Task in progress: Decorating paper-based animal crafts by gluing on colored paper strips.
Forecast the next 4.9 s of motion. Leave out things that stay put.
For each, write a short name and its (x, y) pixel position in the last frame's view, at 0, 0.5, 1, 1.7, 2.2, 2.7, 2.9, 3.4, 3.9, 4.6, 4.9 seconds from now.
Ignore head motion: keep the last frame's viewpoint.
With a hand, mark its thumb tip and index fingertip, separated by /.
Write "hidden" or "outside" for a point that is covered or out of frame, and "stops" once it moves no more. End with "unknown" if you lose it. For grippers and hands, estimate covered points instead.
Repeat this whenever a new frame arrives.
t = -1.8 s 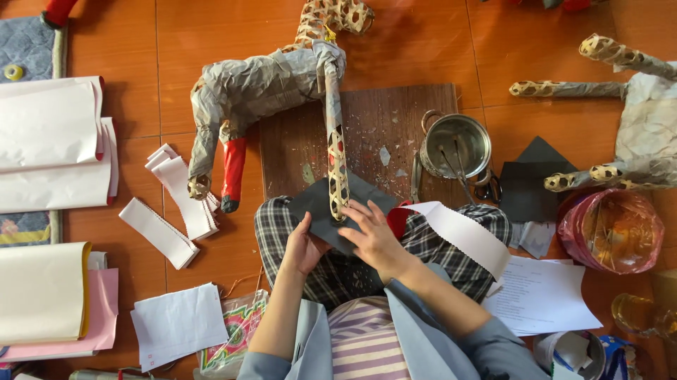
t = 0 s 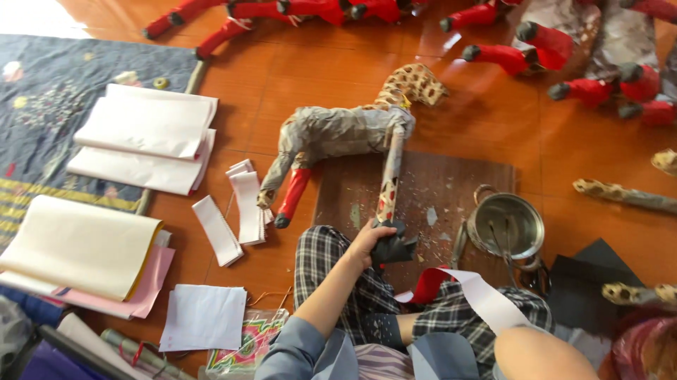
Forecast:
black paper square: (391, 246) (391, 244) (391, 243) (392, 241) (390, 237) (384, 243) (383, 241) stops
long red paper strip with white back: (481, 296) (481, 296) (481, 296) (481, 296) (481, 296) (481, 296) (481, 296) (481, 296) (501, 302) (519, 283) (521, 282)
red paper strip with white back: hidden hidden hidden hidden hidden hidden hidden hidden (425, 274) (472, 243) (456, 250)
left hand: (392, 228)/(388, 217) (392, 226)/(387, 217) (393, 226)/(390, 219) (396, 228)/(393, 220) (397, 225)/(395, 220) (394, 224)/(394, 226) (393, 221)/(395, 226) (393, 221)/(396, 229) (391, 221)/(394, 230) (390, 218)/(394, 224) (391, 219)/(395, 224)

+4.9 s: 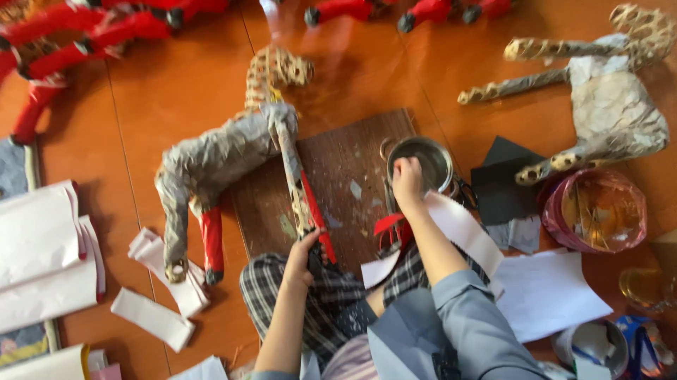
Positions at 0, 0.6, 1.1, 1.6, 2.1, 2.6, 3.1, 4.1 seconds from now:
long red paper strip with white back: (457, 227) (453, 230) (444, 194) (413, 187) (376, 232) (371, 230) (365, 221) (377, 219)
left hand: (317, 230)/(324, 231) (318, 231)/(325, 232) (317, 229)/(323, 229) (317, 226)/(319, 232) (300, 223)/(326, 219) (289, 236)/(307, 235) (307, 235)/(311, 232) (333, 235)/(316, 226)
right hand: (395, 167)/(396, 163) (383, 207)/(373, 208) (398, 171)/(397, 169) (405, 173)/(391, 164) (324, 251)/(308, 239) (321, 261)/(307, 244) (353, 226)/(346, 229) (341, 230)/(341, 232)

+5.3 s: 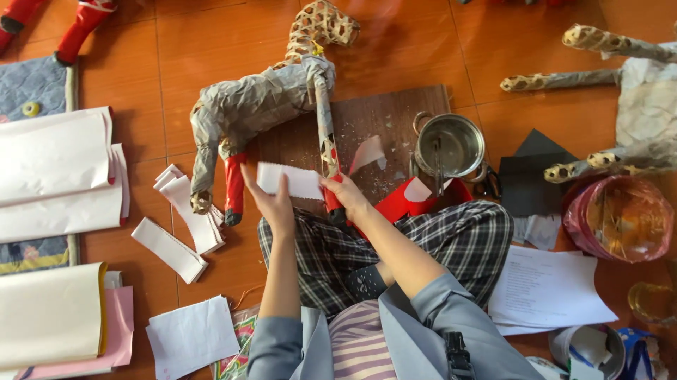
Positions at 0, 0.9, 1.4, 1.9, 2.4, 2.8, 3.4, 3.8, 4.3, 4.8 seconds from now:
woven bamboo horse with grey paper body: (267, 98) (255, 103) stops
long red paper strip with white back: (294, 182) (317, 172) (359, 175) (320, 184) (354, 138) (340, 167) (297, 168) (328, 111) (326, 150) (313, 171)
left hand: (289, 174)/(244, 164) (336, 191)/(312, 180) (336, 197)/(312, 179) (332, 196)/(290, 173) (361, 159)/(346, 117) (329, 180)/(313, 172) (312, 162)/(265, 140) (341, 129)/(317, 87) (326, 160)/(315, 157) (331, 170)/(298, 148)
right hand: (320, 177)/(320, 176) (349, 182)/(348, 177) (335, 183)/(330, 179) (316, 170)/(312, 170) (338, 169)/(332, 167) (339, 175)/(335, 183) (310, 157)/(304, 164) (325, 163)/(325, 161) (337, 163)/(331, 169) (307, 147)/(305, 149)

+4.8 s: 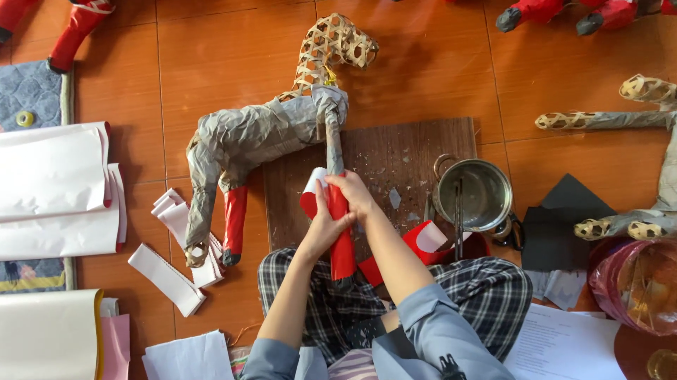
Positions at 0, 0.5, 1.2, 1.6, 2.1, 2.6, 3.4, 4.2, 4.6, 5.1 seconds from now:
woven bamboo horse with grey paper body: (271, 129) (269, 134) (267, 131) (270, 134) (249, 138) (248, 131) (276, 129) (279, 130) (271, 131) (271, 126)
long red paper strip with white back: (332, 206) (340, 222) (336, 224) (342, 217) (333, 218) (324, 216) (347, 218) (351, 216) (346, 209) (344, 207)
thin glue stick: (459, 205) (459, 205) (459, 205) (459, 205) (466, 199) (473, 193) (384, 198) (386, 178) (482, 199) (482, 195)
left hand: (353, 211)/(318, 181) (356, 147)/(332, 106) (341, 176)/(332, 165) (335, 170)/(290, 143) (323, 150)/(317, 138) (330, 161)/(323, 139) (326, 156)/(330, 140) (339, 166)/(333, 140) (324, 146)/(337, 138) (339, 162)/(315, 144)
right hand: (327, 176)/(325, 177) (343, 173)/(346, 180) (326, 154)/(331, 157) (330, 149)/(327, 149) (420, 216)/(426, 209) (478, 211)/(478, 211) (385, 200)/(383, 191) (411, 213)/(407, 203) (471, 218)/(476, 206) (344, 140)/(350, 146)

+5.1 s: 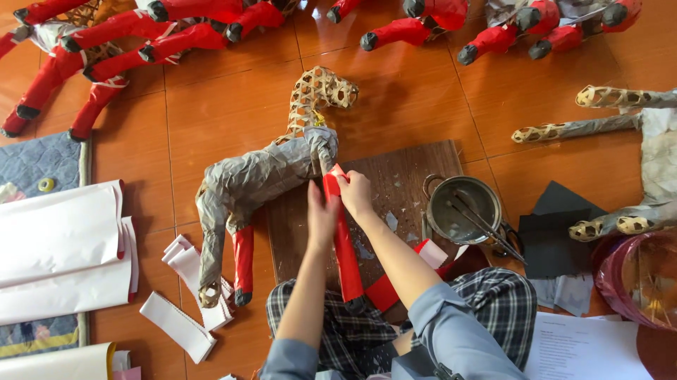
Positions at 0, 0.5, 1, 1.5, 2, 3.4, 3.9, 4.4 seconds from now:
woven bamboo horse with grey paper body: (270, 169) (266, 170) (272, 174) (273, 173) (277, 157) (323, 135) stops
black paper square: (554, 245) (554, 245) (554, 245) (554, 245) (554, 245) (611, 218) (594, 208) (592, 207)
long red paper strip with white back: (344, 239) (344, 238) (345, 244) (346, 249) (430, 158) stops
left hand: (335, 195)/(311, 180) (343, 205)/(326, 192) (346, 211)/(332, 199) (345, 216)/(326, 200) (189, 314)/(200, 293) (337, 260)/(340, 253) (332, 267)/(337, 261) (328, 261)/(334, 254)
right hand: (338, 174)/(344, 179) (339, 176)/(338, 184) (334, 195)/(331, 201) (327, 166)/(325, 191) (375, 283)/(342, 305) (571, 198)/(584, 195) (577, 202)/(576, 213) (610, 193)/(608, 199)

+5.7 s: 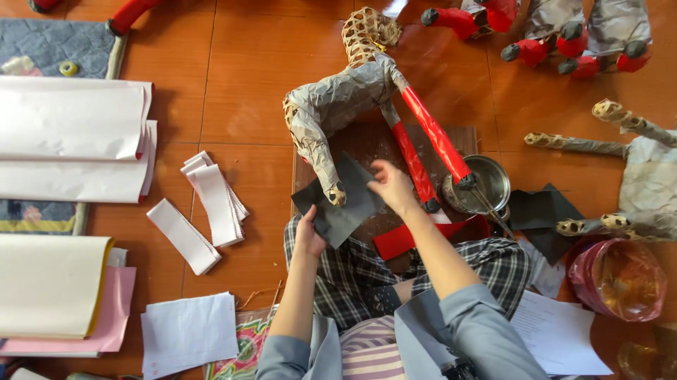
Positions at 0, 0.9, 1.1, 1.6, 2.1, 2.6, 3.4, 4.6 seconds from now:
black paper square: (338, 201) (332, 185) (333, 185) (340, 195) (341, 201) (346, 203) (333, 201) (329, 207)
left hand: (314, 204)/(328, 200) (335, 190)/(332, 183) (333, 182)/(336, 177) (335, 176)/(326, 169) (340, 181)/(337, 173) (341, 186)/(332, 173) (339, 180)/(336, 176) (334, 183)/(333, 185)
right hand: (365, 188)/(367, 167) (337, 173)/(341, 171) (337, 174)/(342, 171) (337, 178)/(338, 173) (341, 180)/(338, 180) (358, 213)/(353, 204) (340, 189)/(349, 173) (347, 253)/(311, 223)

